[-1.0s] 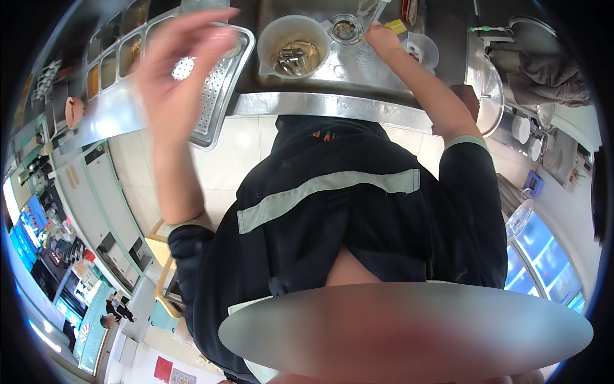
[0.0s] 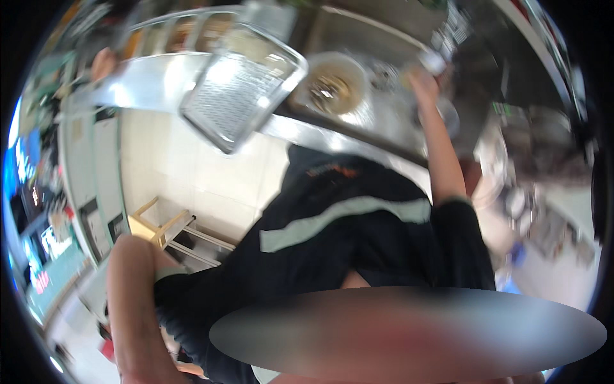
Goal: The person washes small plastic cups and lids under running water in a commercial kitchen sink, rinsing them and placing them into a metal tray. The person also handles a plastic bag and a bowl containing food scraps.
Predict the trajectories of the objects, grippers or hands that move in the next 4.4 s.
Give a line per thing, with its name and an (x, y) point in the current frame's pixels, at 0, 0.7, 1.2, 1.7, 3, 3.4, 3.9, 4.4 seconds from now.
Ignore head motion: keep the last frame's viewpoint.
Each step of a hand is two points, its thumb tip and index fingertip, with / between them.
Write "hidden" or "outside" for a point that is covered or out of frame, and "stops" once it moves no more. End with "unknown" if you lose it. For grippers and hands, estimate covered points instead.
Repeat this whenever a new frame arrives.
small yellowish plastic cup: (410, 77) hidden hidden (410, 97) (400, 97) (403, 94) (398, 94) (392, 91)
right hand: (398, 79)/(404, 76) (415, 83)/(423, 78) (401, 113)/(402, 105) (402, 96)/(413, 91) (421, 106)/(419, 105) (419, 98)/(417, 96) (416, 119)/(412, 118) (412, 117)/(409, 116)

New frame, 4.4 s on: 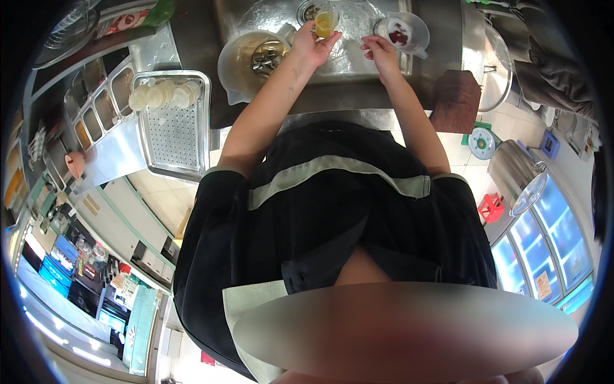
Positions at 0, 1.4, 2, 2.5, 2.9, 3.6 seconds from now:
small yellowish plastic cup: (325, 22) (325, 25) (327, 17) (329, 16) (329, 32) (295, 107)
left hand: (312, 20)/(327, 28) (337, 33)/(323, 20) (316, 18)/(332, 24) (326, 3)/(340, 2) (319, 20)/(326, 23) (307, 109)/(285, 100)
right hand: (366, 40)/(363, 39) (360, 36)/(354, 35) (321, 31)/(331, 10) (333, 22)/outside outside outside

